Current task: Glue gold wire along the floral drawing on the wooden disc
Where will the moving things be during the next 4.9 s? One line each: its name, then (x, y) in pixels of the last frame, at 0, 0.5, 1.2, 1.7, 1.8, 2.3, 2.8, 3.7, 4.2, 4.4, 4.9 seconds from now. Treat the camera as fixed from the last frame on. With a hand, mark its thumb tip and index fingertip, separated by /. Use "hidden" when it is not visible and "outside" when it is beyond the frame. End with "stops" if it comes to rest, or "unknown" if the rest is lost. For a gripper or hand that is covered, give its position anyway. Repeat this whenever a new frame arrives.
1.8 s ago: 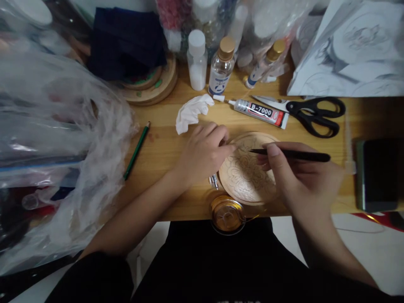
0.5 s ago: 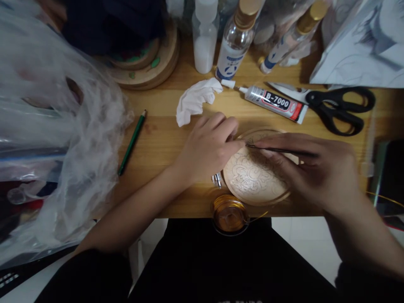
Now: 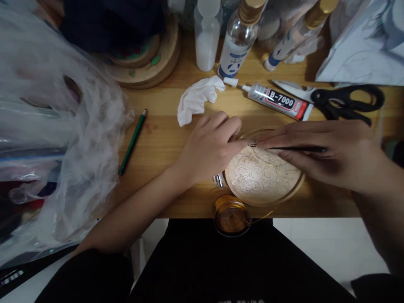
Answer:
black tweezers: (290, 148) (288, 144) (289, 145) (287, 138) (284, 139) (291, 142) (286, 140) (336, 159) (384, 177) (311, 176) (277, 166)
left hand: (244, 141)/(235, 148) (243, 140)/(239, 144) (244, 141)/(237, 148) (246, 140)/(240, 145) (247, 139)/(238, 146) (246, 141)/(240, 145) (245, 140)/(242, 145) (247, 139)/(237, 147) (245, 145)/(244, 144) stops
right hand: (273, 154)/(257, 150) (275, 153)/(256, 146) (278, 151)/(259, 147) (265, 141)/(262, 138) (268, 143)/(259, 143) (283, 151)/(260, 146) (269, 158)/(258, 143) unknown

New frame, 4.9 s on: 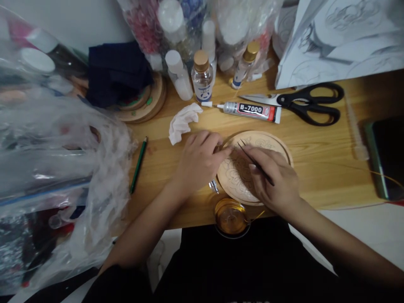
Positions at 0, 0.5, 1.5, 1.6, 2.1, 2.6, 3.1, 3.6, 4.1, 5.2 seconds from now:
black tweezers: (256, 163) (255, 171) stops
left hand: (228, 151)/(230, 150) (230, 151)/(229, 151) (231, 150)/(229, 151) (231, 149)/(229, 151) (230, 150)/(229, 152) (225, 149)/(232, 147) (221, 148)/(232, 146) (222, 148)/(233, 140) (225, 144)/(223, 146) (233, 160)/(233, 160)
right hand: (250, 163)/(241, 147) (250, 170)/(240, 153) (250, 172)/(240, 158) (251, 171)/(240, 157) (249, 168)/(244, 157) (250, 171)/(241, 155) (249, 171)/(242, 154) (250, 172)/(242, 151) (251, 172)/(241, 154) (251, 171)/(244, 155)

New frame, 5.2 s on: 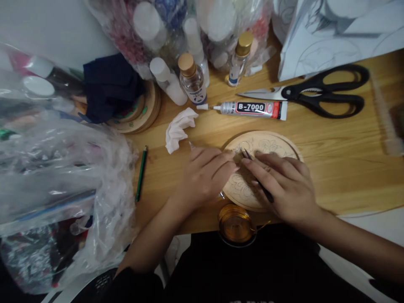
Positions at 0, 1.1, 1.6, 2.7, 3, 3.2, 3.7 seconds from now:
left hand: (234, 166)/(233, 165) (217, 163)/(225, 176) (249, 205)/(240, 196) (291, 266)/(255, 232) (288, 252)/(267, 229) (295, 270)/(264, 232) (230, 228)/(223, 215)

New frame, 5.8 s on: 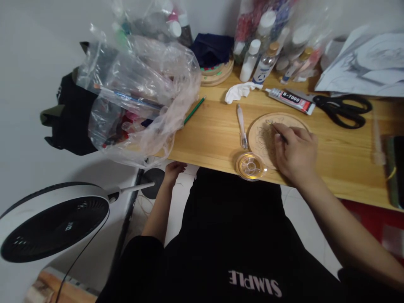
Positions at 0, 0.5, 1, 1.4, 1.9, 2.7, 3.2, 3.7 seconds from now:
right hand: (275, 135)/(270, 127) (276, 134)/(271, 126) (276, 135)/(272, 123) (276, 137)/(272, 122) (276, 140)/(274, 121) stops

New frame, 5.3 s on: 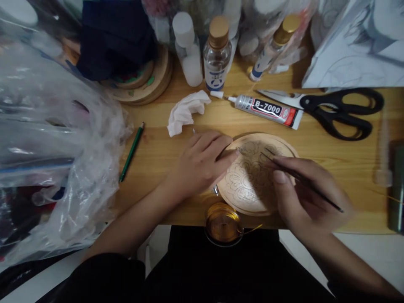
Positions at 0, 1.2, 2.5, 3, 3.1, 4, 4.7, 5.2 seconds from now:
black tweezers: hidden (269, 166) (262, 172) (261, 171) (260, 170) (277, 177) (263, 178) (258, 176)
left hand: (229, 159)/(237, 154) (229, 158)/(234, 154) (230, 159)/(230, 158) (230, 159)/(232, 155) stops

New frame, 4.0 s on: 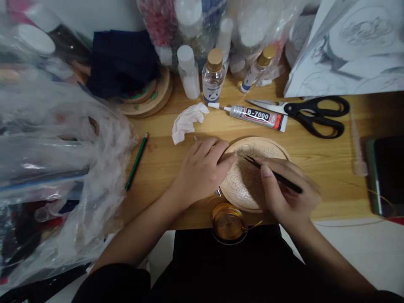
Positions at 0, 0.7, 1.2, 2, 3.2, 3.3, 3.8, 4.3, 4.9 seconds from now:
black tweezers: (272, 173) (260, 175) (256, 174) (253, 175) (254, 174) (254, 173) (273, 167) (299, 152) (268, 157)
right hand: (260, 169)/(253, 163) (252, 183)/(249, 157) (249, 181)/(245, 156) (247, 183)/(241, 164) (247, 181)/(240, 159) (247, 181)/(240, 159) (256, 169)/(253, 158) (275, 147)/(256, 133) (252, 161)/(240, 154)

